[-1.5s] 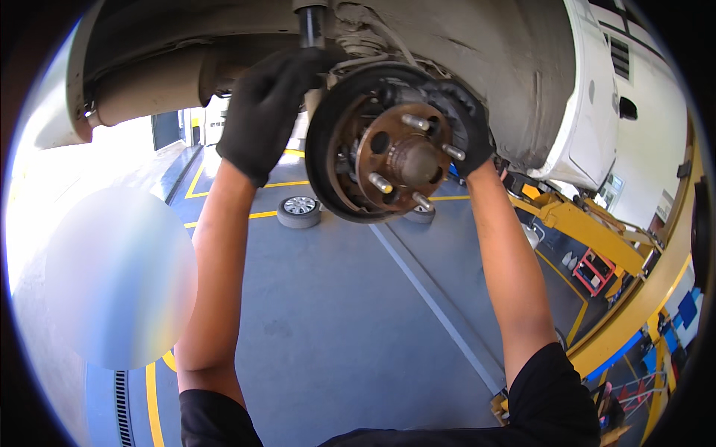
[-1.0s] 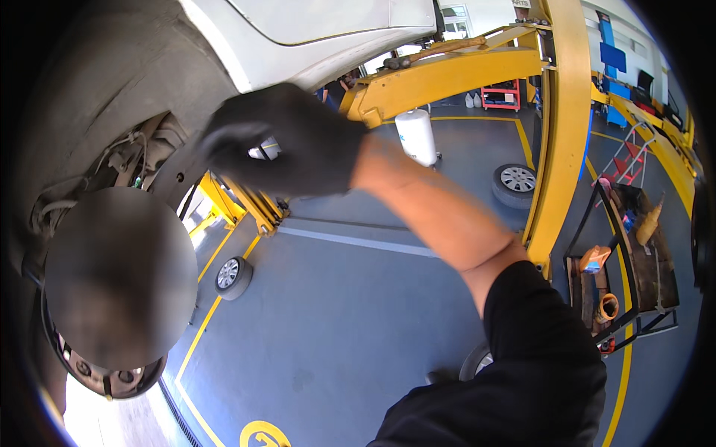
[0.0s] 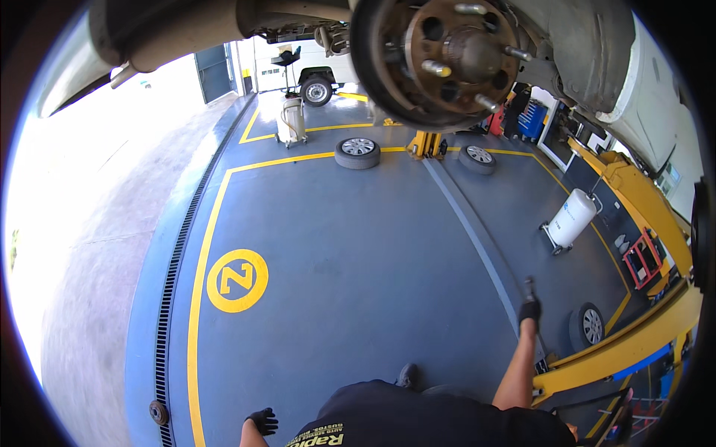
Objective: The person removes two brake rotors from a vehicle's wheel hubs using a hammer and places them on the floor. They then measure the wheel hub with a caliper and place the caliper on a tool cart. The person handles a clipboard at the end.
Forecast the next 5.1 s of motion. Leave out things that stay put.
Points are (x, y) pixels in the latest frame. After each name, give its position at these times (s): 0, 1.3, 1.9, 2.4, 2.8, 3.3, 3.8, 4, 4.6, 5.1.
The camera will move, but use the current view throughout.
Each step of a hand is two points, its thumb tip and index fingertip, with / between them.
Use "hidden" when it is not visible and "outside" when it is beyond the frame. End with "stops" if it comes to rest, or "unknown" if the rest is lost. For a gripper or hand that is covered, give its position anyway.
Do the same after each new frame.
ball-peen hammer with wooden handle: (530, 299) (251, 236) (270, 218) (293, 169) (280, 198) (313, 125) (314, 64) (320, 63) (309, 76) (326, 115)
left hand: (270, 407)/(275, 414) (189, 357)/(198, 362) (176, 231)/(180, 237) (218, 189)/(217, 194) (285, 133)/(286, 136) (350, 126)/(351, 131) (344, 26)/(344, 22) (338, 25)/(338, 20) (338, 24)/(337, 20) (345, 30)/(346, 27)
right hand: (529, 297)/(528, 299) (262, 245)/(264, 245) (271, 223)/(274, 224) (286, 172)/(293, 177) (276, 193)/(274, 199) (309, 122)/(307, 128) (320, 61)/(316, 58) (324, 62)/(320, 61) (317, 73)/(312, 75) (323, 116)/(320, 120)

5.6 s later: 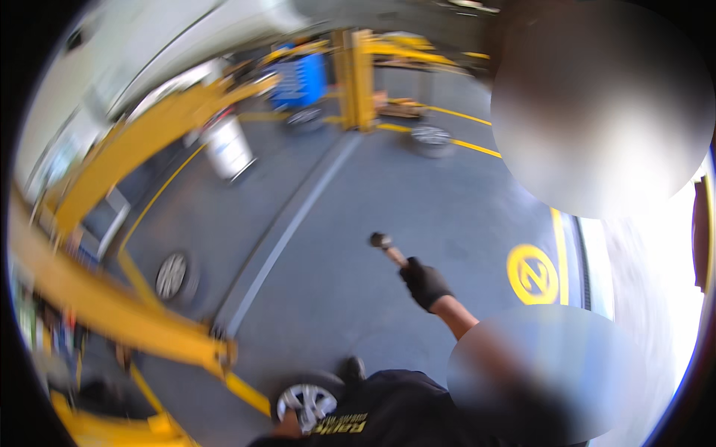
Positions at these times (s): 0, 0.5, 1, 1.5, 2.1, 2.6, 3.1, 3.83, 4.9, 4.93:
ball-peen hammer with wooden handle: (399, 260) (584, 240) (584, 227) (440, 226) (135, 112) (129, 120) (158, 98) stops
rusty brake drum (rotor): (558, 70) (558, 70) (558, 70) (558, 70) (558, 70) (558, 70) (558, 70) (538, 60) (526, 69) (527, 66)
left hand: (291, 366)/(294, 369) (286, 303)/(288, 308) (316, 306)/(317, 312) (301, 325)/(305, 332) (290, 408)/(300, 410) (293, 399)/(301, 399) (319, 283)/(327, 273) (492, 7)/outside (474, 24)/(474, 36) (470, 21)/(475, 34)
right hand: (404, 275)/(410, 273) (568, 247)/(560, 233) (572, 222)/(573, 224) (421, 227)/(423, 230) (131, 122)/(138, 105) (129, 123)/(138, 109) (378, 214)/(373, 194) (585, 76)/(605, 62) (590, 69)/(594, 84) (591, 67)/(595, 83)

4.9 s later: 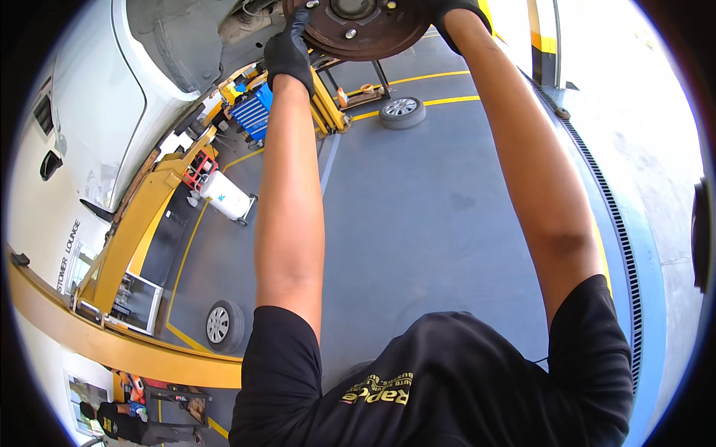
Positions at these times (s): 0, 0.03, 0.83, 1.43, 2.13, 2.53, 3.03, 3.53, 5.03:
rusty brake drum (rotor): (358, 11) (358, 9) (355, 3) (360, 2) (366, 0) outside outside (366, 1) (294, 171)
left hand: (299, 10)/(312, 16) (296, 10)/(312, 14) (306, 25)/(303, 21) (287, 12)/(298, 14) (280, 11)/(299, 17) (280, 13)/(300, 14) (285, 9)/(299, 15) (287, 13)/(300, 16) (289, 135)/(290, 114)
right hand: outside outside outside outside outside outside outside outside (339, 187)/(372, 162)

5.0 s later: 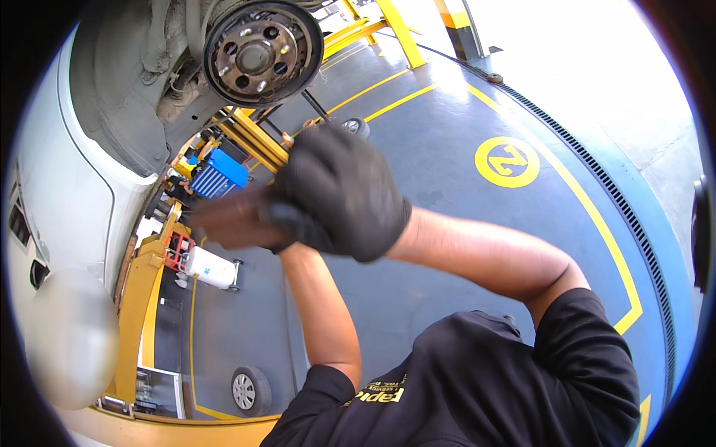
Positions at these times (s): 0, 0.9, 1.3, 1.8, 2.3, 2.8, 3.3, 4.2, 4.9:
rusty brake drum (rotor): (252, 218) (588, 178) (625, 129) (654, 151) (640, 203) (635, 220) (635, 224) (635, 215) (635, 215)
left hand: (241, 190)/(237, 173) (573, 128)/(582, 133) (623, 96)/(627, 104) (643, 133)/(648, 136) (633, 221)/(629, 220) (621, 220)/(622, 231) (628, 223)/(624, 233) (654, 190)/(651, 194) (508, 295)/(511, 300)
right hand: (285, 215)/(299, 186) (626, 209)/(632, 198) (648, 139)/(654, 136) (666, 157)/(670, 156) (648, 200)/(650, 201) (640, 220)/(640, 222) (636, 226)/(638, 232) (674, 266)/(672, 270) (614, 234)/(617, 238)

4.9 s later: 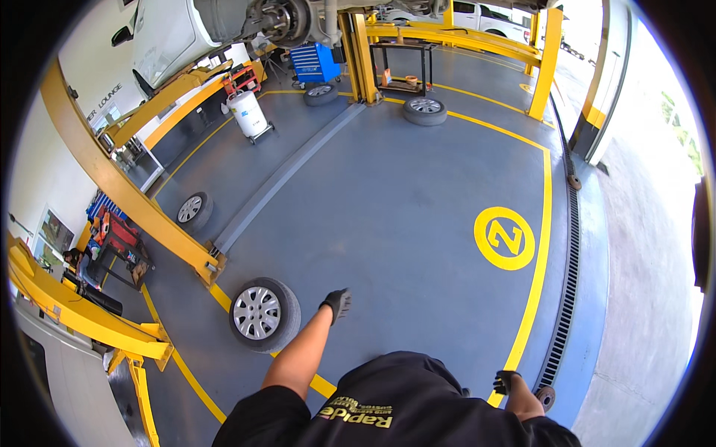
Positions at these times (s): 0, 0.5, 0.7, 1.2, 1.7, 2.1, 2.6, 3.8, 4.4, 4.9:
left hand: (350, 289)/(353, 297) (244, 86)/(253, 85) (236, 33)/(246, 30) outside (279, 1)/outside (279, 1)/outside (274, 3)/outside outside (267, 2)/outside (255, 214)/(260, 223)
right hand: (496, 374)/(494, 380) (373, 62)/(377, 62) outside outside outside outside outside outside outside (387, 256)/(395, 268)

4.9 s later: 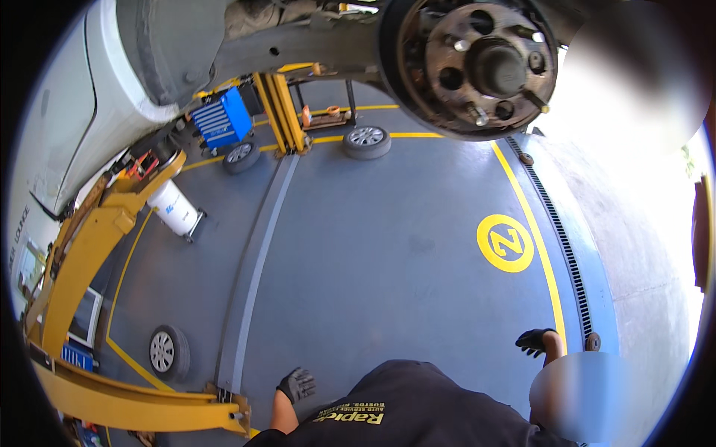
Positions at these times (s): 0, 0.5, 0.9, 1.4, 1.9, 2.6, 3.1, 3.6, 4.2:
ball-peen hammer with wooden handle: (76, 218) (76, 218) (76, 218) (76, 218) (74, 213) (116, 306) (414, 346) (529, 266) (498, 302)
left hand: (300, 366)/(307, 369) (225, 342)/(257, 304) (316, 365)/(302, 355) (338, 440)/(334, 442) (74, 222)/(69, 198) (132, 307)/(125, 292) (414, 345)/(410, 342) (535, 279)/(530, 275) (513, 301)/(508, 295)
right hand: (515, 344)/(518, 346) (451, 313)/(445, 309) (468, 324)/(464, 317) (469, 337)/(463, 336) (443, 333)/(443, 332) (484, 352)/(482, 351) (556, 307)/(551, 307) (563, 280)/(555, 277) (517, 322)/(515, 319)

